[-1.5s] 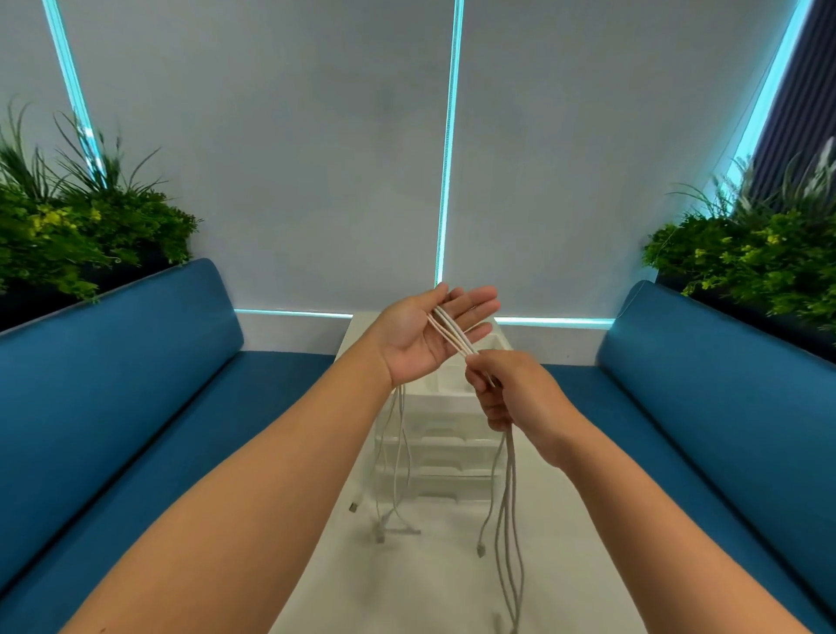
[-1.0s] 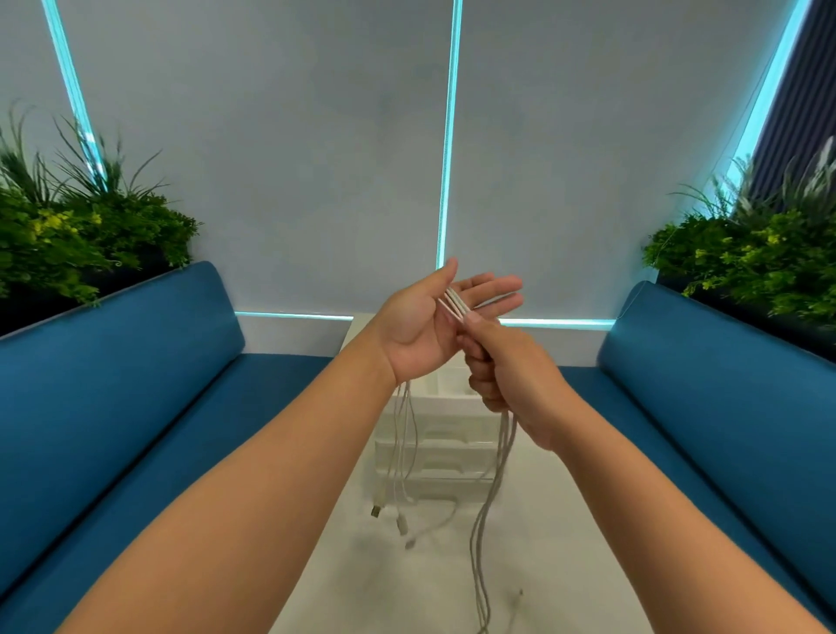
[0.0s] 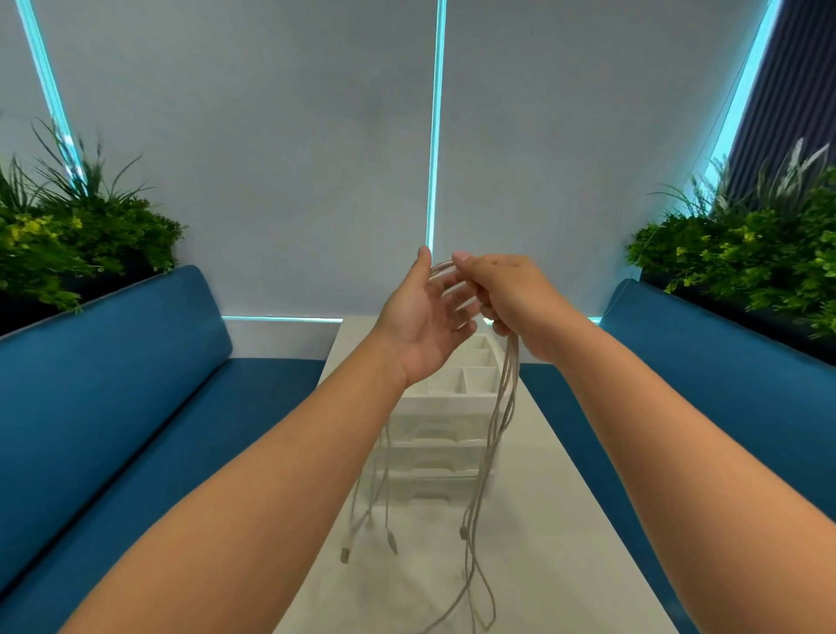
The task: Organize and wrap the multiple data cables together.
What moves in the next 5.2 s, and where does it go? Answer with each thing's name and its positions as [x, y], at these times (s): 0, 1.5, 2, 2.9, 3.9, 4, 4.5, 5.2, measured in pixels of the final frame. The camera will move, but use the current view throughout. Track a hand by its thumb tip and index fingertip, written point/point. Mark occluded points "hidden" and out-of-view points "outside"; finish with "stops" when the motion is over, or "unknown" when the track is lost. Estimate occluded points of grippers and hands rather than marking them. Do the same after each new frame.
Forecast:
bundle of white data cables: [496, 353] [459, 371] [489, 340] [502, 368] [456, 303] [454, 299] [447, 301] [401, 324]
left hand: [431, 249]/[481, 273] [435, 289]/[440, 312] [433, 278]/[441, 317] [442, 288]/[443, 336] [404, 286]/[405, 324] [402, 285]/[403, 322] [389, 280]/[423, 290] [347, 280]/[377, 281]
right hand: [454, 250]/[469, 288] [400, 240]/[446, 297] [421, 267]/[447, 296] [450, 277]/[490, 292] [466, 294]/[491, 324] [468, 291]/[500, 322] [461, 305]/[493, 337] [438, 364]/[442, 356]

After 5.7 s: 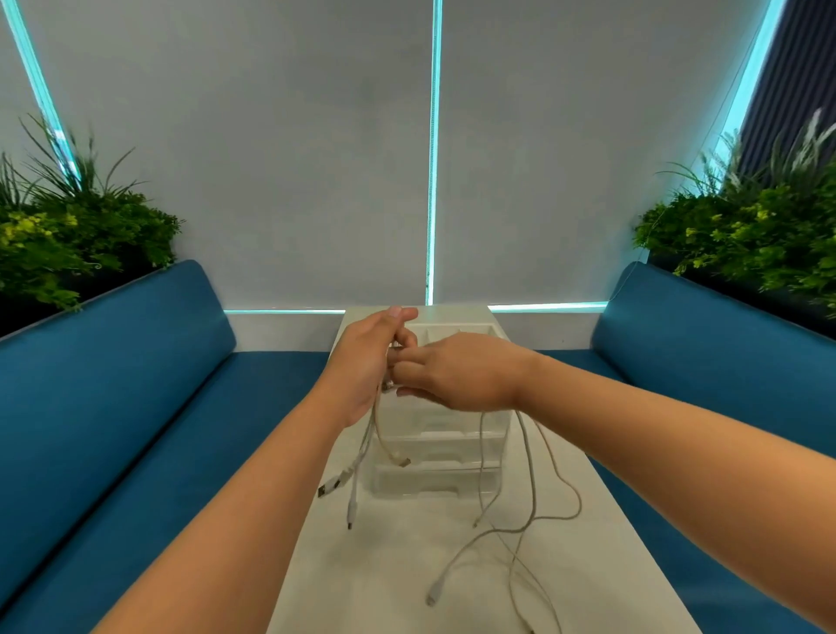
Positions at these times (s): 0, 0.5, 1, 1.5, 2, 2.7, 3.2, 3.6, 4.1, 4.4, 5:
bundle of white data cables: [392, 386] [430, 396] [423, 403] [404, 389] [392, 384] [396, 422] [424, 446] [419, 450] [410, 428] [393, 444] [378, 472]
left hand: [398, 306]/[424, 318] [433, 366]/[460, 411] [396, 339]/[441, 357] [381, 335]/[409, 357] [351, 330]/[397, 333] [387, 350]/[428, 381] [421, 356]/[464, 473] [412, 383]/[409, 434] [394, 366]/[402, 405] [361, 378]/[376, 413] [344, 411]/[367, 446]
right hand: [398, 383]/[383, 372] [421, 392]/[448, 377] [435, 362]/[435, 400] [438, 390]/[433, 396] [430, 405]/[439, 429] [411, 451]/[386, 442] [413, 437]/[438, 424] [430, 391]/[446, 420] [437, 375]/[432, 398] [427, 410]/[404, 397] [414, 456]/[384, 431]

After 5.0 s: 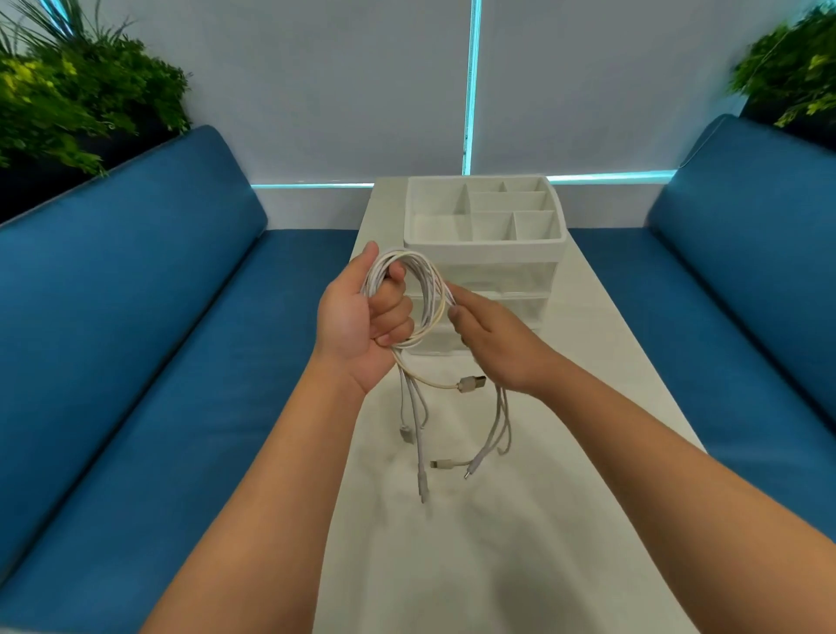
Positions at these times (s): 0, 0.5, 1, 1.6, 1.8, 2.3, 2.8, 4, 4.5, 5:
bundle of white data cables: [413, 311] [422, 309] [433, 352] [445, 345] [465, 370] [458, 358] [468, 335] [459, 324] [466, 321] [473, 332]
left hand: [375, 248]/[401, 279] [375, 249]/[436, 268] [398, 253]/[432, 272] [456, 296]/[448, 319] [472, 303]/[474, 365] [477, 265]/[484, 378] [479, 274]/[481, 323] [462, 283]/[465, 305] [470, 277]/[466, 288] [470, 292]/[476, 308]
right hand: [450, 299]/[419, 275] [442, 325]/[442, 314] [439, 374]/[426, 350] [468, 387]/[457, 378] [480, 370]/[466, 372] [477, 323]/[466, 319] [481, 286]/[464, 303] [468, 321]/[451, 319] [487, 309]/[470, 318] [488, 320]/[476, 319]

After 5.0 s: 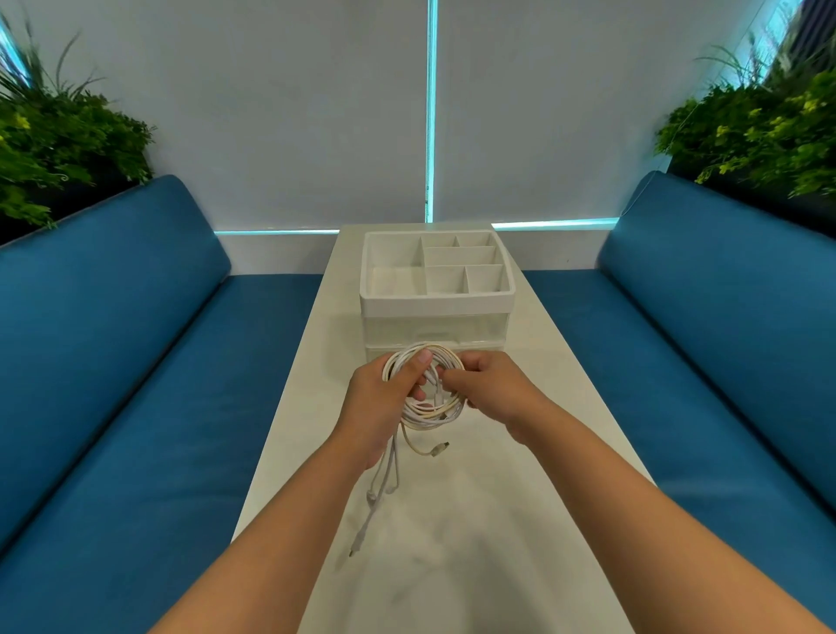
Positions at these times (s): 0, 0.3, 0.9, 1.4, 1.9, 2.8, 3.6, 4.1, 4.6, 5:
bundle of white data cables: [426, 388] [420, 380] [421, 378] [424, 381] [414, 372] [407, 383] [413, 378] [422, 396] [413, 396] [429, 383]
left hand: [421, 349]/[428, 364] [416, 346]/[423, 361] [421, 344]/[428, 350] [425, 347]/[433, 358] [413, 342]/[425, 348] [410, 355]/[423, 365] [409, 348]/[414, 364] [410, 324]/[426, 357] [416, 337]/[420, 357] [416, 332]/[424, 350]
right hand: [440, 375]/[429, 374] [437, 381]/[438, 377] [440, 381]/[425, 372] [442, 386]/[416, 370] [436, 348]/[420, 354] [411, 404]/[415, 339] [428, 354]/[410, 367] [432, 397]/[424, 369] [422, 391]/[404, 364] [437, 359]/[427, 366]

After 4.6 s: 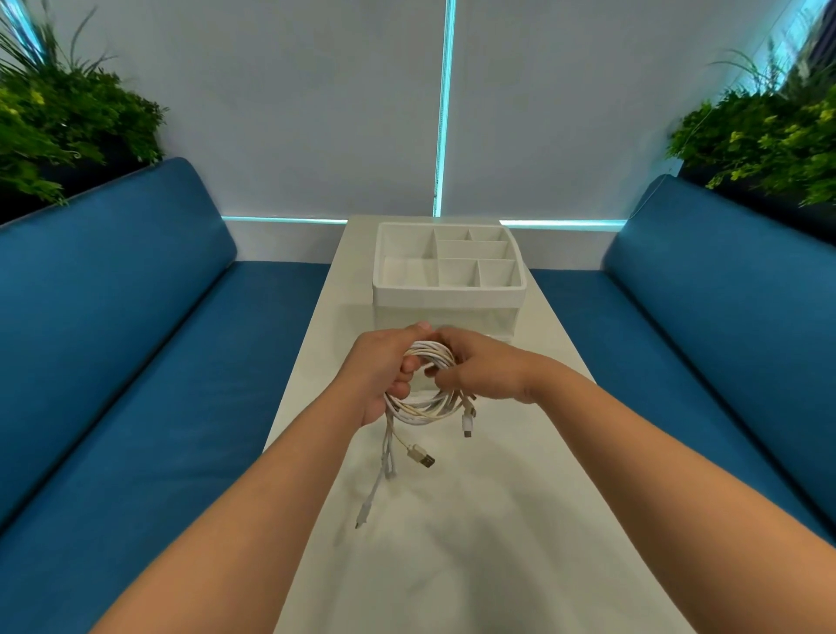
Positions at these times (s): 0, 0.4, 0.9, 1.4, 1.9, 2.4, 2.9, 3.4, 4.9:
bundle of white data cables: [425, 384] [441, 372] [455, 374] [443, 371] [429, 381] [427, 375] [426, 380] [439, 380] [450, 365]
left hand: [430, 326]/[433, 346] [430, 321]/[436, 340] [433, 331]/[415, 362] [415, 318]/[420, 323] [382, 295]/[407, 312] [379, 303]/[397, 295] [388, 320]/[399, 304] [417, 347]/[409, 313] [442, 361]/[428, 344]
right hand: [434, 379]/[416, 353] [449, 349]/[440, 355] [469, 358]/[461, 358] [459, 351]/[454, 357] [429, 368]/[437, 376] [411, 396]/[419, 378] [413, 393]/[423, 370] [438, 391]/[437, 366] [459, 346]/[454, 347]

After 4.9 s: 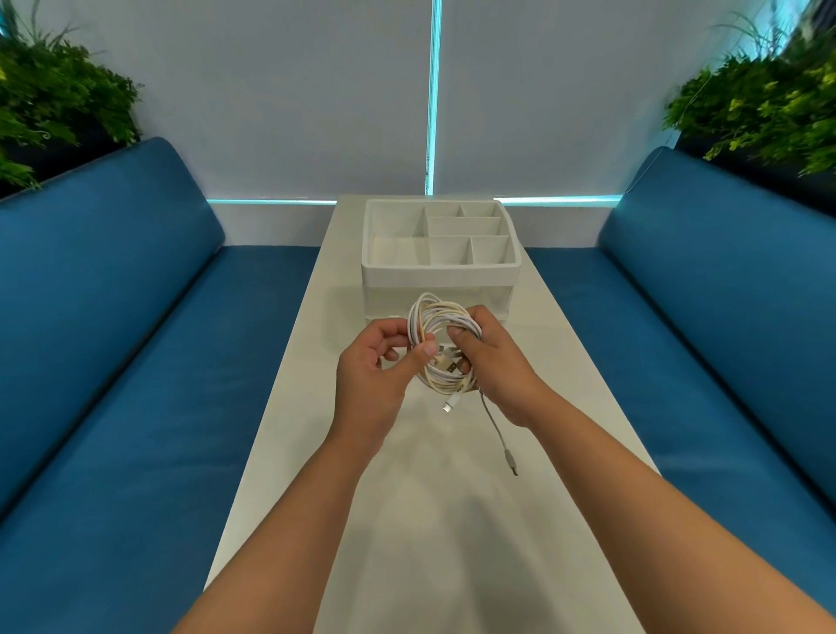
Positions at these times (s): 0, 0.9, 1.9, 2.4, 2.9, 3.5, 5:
bundle of white data cables: [443, 346] [430, 337] [431, 341] [443, 350] [447, 350] [435, 341] [434, 402]
left hand: [433, 342]/[419, 325] [423, 333]/[438, 326] [395, 334]/[447, 343] [421, 281]/[439, 328] [419, 277]/[446, 333] [410, 282]/[440, 319] [422, 401]/[439, 399]
right hand: [452, 327]/[446, 327] [439, 319]/[430, 325] [438, 315]/[429, 323] [444, 321]/[438, 327] [438, 278]/[444, 326] [445, 311]/[435, 289] [440, 404]/[440, 376]

